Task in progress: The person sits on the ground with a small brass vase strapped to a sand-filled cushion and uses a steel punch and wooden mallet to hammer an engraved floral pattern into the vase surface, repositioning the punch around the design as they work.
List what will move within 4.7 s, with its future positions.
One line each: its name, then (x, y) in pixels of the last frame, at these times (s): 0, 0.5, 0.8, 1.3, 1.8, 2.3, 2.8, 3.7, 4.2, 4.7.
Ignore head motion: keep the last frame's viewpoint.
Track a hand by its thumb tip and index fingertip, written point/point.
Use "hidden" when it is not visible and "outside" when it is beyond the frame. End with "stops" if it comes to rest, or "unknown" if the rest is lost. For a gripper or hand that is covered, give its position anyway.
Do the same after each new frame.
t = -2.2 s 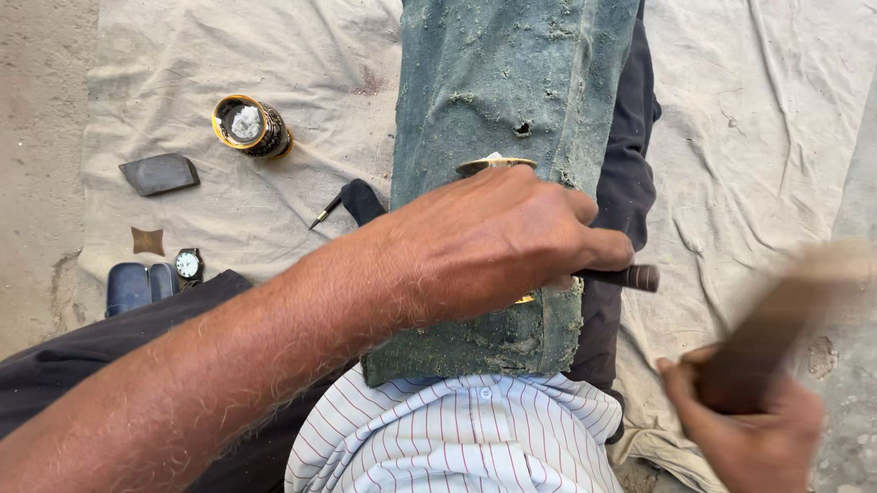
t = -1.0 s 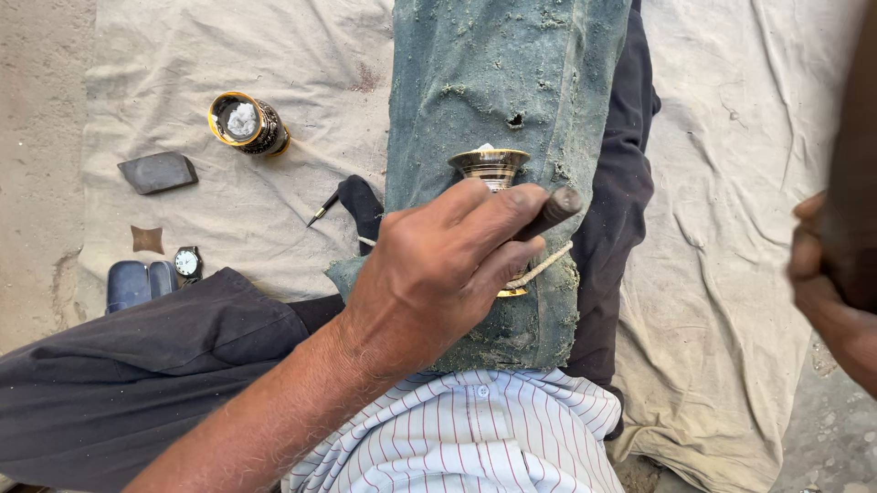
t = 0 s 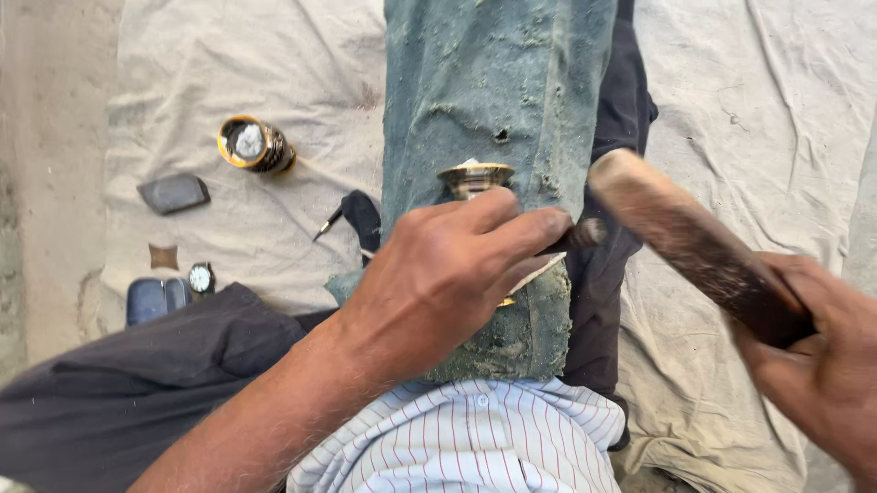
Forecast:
dark steel punch: (562, 241) (548, 176) (563, 186) (564, 192) (552, 198) (530, 201) (518, 211) (499, 229) (503, 209) (518, 215)
wooden mallet stick: (706, 253) (758, 196) (722, 197) (791, 183) (763, 166) (675, 167) (694, 126) (619, 182) (798, 123) (663, 181)
left hand: (546, 264)/(563, 217) (550, 210)/(562, 148) (557, 218)/(583, 157) (555, 226)/(573, 173) (545, 232)/(560, 174) (537, 229)/(538, 170) (525, 234)/(519, 178) (511, 242)/(495, 209) (524, 224)/(502, 188) (530, 229)/(515, 193)
right hand: (748, 313)/(752, 277) (676, 285)/(698, 238) (702, 270)/(718, 244) (704, 263)/(714, 227) (721, 253)/(739, 213) (714, 217)/(714, 180) (706, 212)/(710, 164) (710, 204)/(699, 155) (744, 223)/(756, 191) (775, 214)/(754, 168)

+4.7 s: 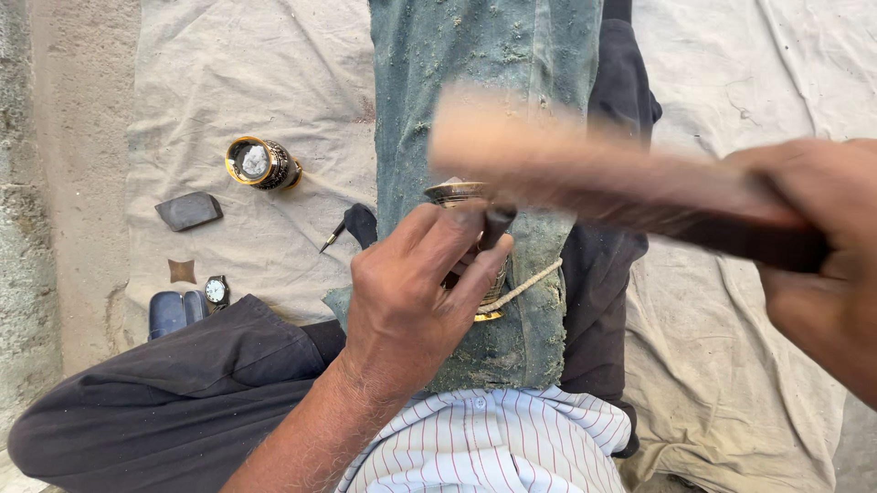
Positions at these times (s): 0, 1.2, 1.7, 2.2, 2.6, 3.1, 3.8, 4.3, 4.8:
dark steel punch: (492, 234) (574, 254) (418, 131) (393, 136) (435, 146) (557, 208) (584, 266) (574, 274) (549, 227)
wooden mallet stick: (651, 189) (691, 300) (577, 294) (603, 301) (623, 306) (645, 312) (658, 348) (729, 371) (784, 293)
left hand: (505, 247)/(488, 213) (559, 272)/(591, 225) (442, 143)/(429, 118) (416, 140)/(404, 123) (462, 164)/(454, 132) (552, 241)/(596, 173) (579, 251)/(565, 257) (580, 253)/(545, 264) (520, 244)/(562, 202)
right hand: (765, 221)/(742, 175) (641, 356)/(659, 326) (567, 322)/(565, 297) (530, 288)/(529, 259) (562, 303)/(564, 267) (612, 365)/(655, 289) (607, 382)/(629, 377) (610, 374)/(632, 377) (670, 314)/(700, 303)

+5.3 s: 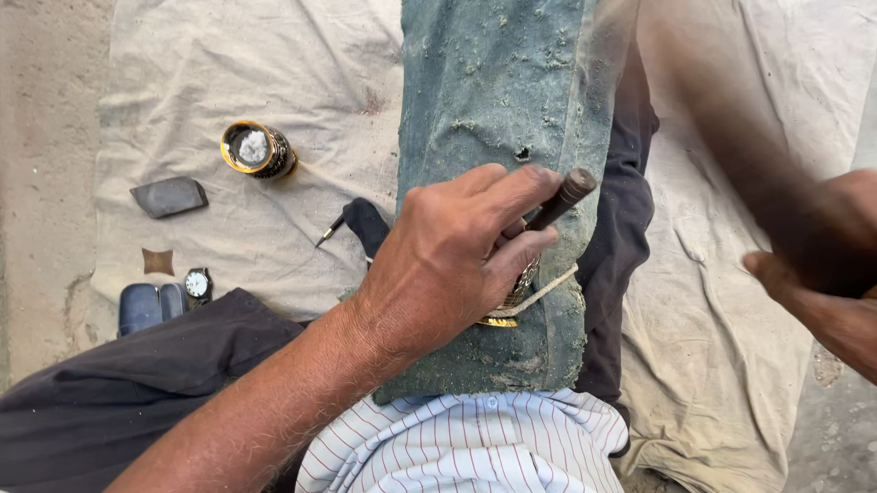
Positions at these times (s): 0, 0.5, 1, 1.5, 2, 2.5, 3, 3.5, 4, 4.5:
dark steel punch: (545, 215) (519, 228) (607, 239) (619, 276) (614, 296) (598, 272) (563, 237) (501, 237) (487, 249) (580, 236)
wooden mallet stick: (754, 157) (717, 195) (786, 262) (689, 329) (750, 411) (772, 383) (831, 267) (669, 191) (666, 175) (786, 200)
left hand: (556, 242)/(554, 195) (539, 238)/(525, 210) (579, 265)/(609, 219) (619, 260)/(623, 261) (615, 281)/(578, 286) (572, 272)/(617, 255) (551, 270)/(570, 220) (519, 257)/(498, 217) (521, 256)/(500, 234) (563, 265)/(591, 211)
right hand: (736, 271)/(766, 267) (768, 241)/(797, 211) (679, 332)/(716, 281) (634, 373)/(655, 365) (617, 384)/(638, 386) (647, 356)/(677, 351) (706, 315)/(739, 244) (732, 240)/(725, 165) (749, 215)/(742, 146) (703, 295)/(730, 261)

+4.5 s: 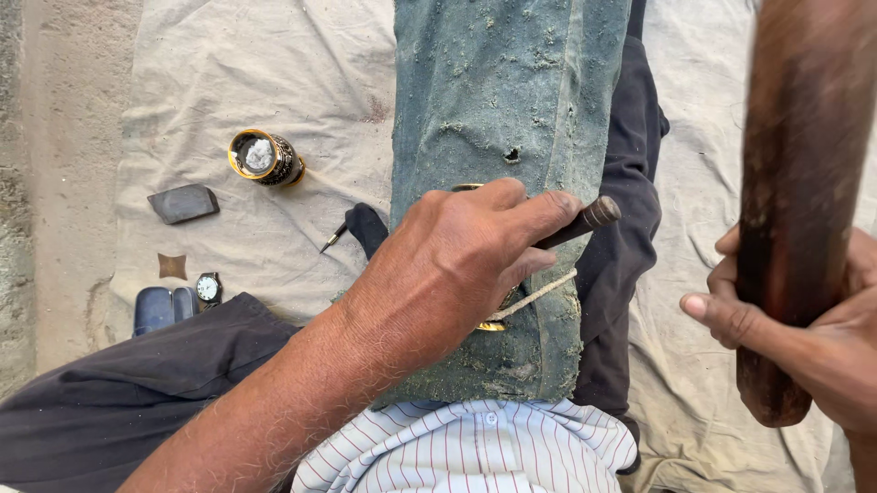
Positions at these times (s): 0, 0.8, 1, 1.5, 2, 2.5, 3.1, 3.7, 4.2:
dark steel punch: (562, 234) (587, 284) (587, 298) (603, 310) (433, 267) (483, 311) (496, 287) (511, 258) (585, 282)
wooden mallet stick: (798, 199) (691, 338) (709, 367) (743, 432) (719, 444) (721, 431) (720, 438) (732, 339) (769, 343)
left hand: (546, 265)/(572, 208) (549, 261)/(597, 256) (554, 282)/(598, 274) (589, 288)/(633, 290) (452, 301)/(450, 257) (503, 345)/(502, 302) (643, 492)/(678, 489) (510, 299)/(521, 244) (528, 271)/(597, 252)
right hand: (709, 301)/(739, 265) (654, 374)/(682, 363) (641, 385)/(668, 374) (623, 403)/(653, 397) (631, 389)/(652, 388) (640, 365)/(658, 371) (634, 381)/(655, 386) (624, 365)/(640, 357) (655, 366)/(680, 348)

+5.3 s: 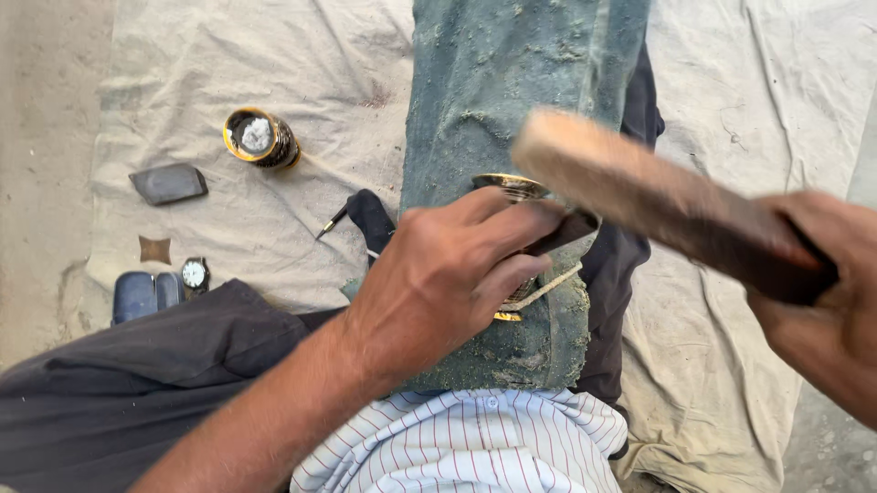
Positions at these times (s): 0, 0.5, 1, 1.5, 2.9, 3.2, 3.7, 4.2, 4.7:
dark steel punch: (551, 240) (490, 249) (565, 246) (592, 249) (585, 264) (586, 259) (547, 256) (551, 253) (608, 273)
wooden mallet stick: (685, 212) (583, 157) (840, 180) (706, 250) (756, 363) (783, 306) (845, 212) (750, 202) (794, 348)
left hand: (553, 264)/(565, 208) (512, 260)/(488, 236) (561, 272)/(576, 215) (565, 269)/(593, 222) (571, 291)/(608, 239) (565, 291)/(598, 234) (542, 276)/(549, 226) (555, 273)/(552, 224) (574, 283)/(595, 262)
right hand: (727, 263)/(746, 204) (718, 214)/(702, 152) (714, 249)/(744, 229) (693, 315)/(719, 298) (669, 386)/(710, 369) (688, 357)/(716, 332) (758, 300)/(761, 269) (721, 316)/(719, 270) (696, 349)/(727, 337)

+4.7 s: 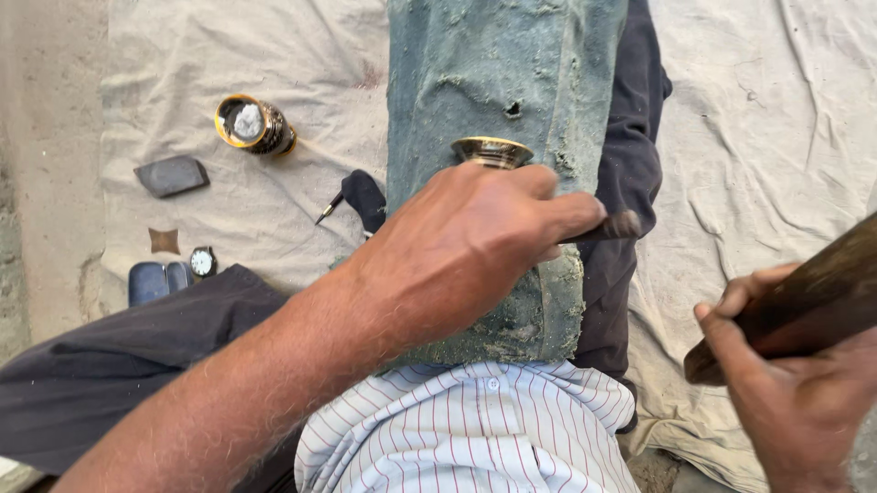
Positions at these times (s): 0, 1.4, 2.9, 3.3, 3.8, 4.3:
dark steel punch: (586, 233) (519, 215) (560, 224) (560, 235) (557, 237) (571, 289)
wooden mallet stick: (802, 308) (717, 191) (775, 296) (788, 370) (744, 332) (783, 412)
left hand: (552, 245)/(572, 222) (516, 246)/(531, 191) (538, 254)/(596, 198) (531, 264)/(606, 217) (529, 272)/(602, 217) (555, 262)/(589, 266)
right hand: (697, 315)/(729, 301) (755, 237)/(767, 216) (665, 339)/(706, 315) (668, 359)/(702, 354) (653, 371)/(688, 357) (631, 351)/(662, 351)

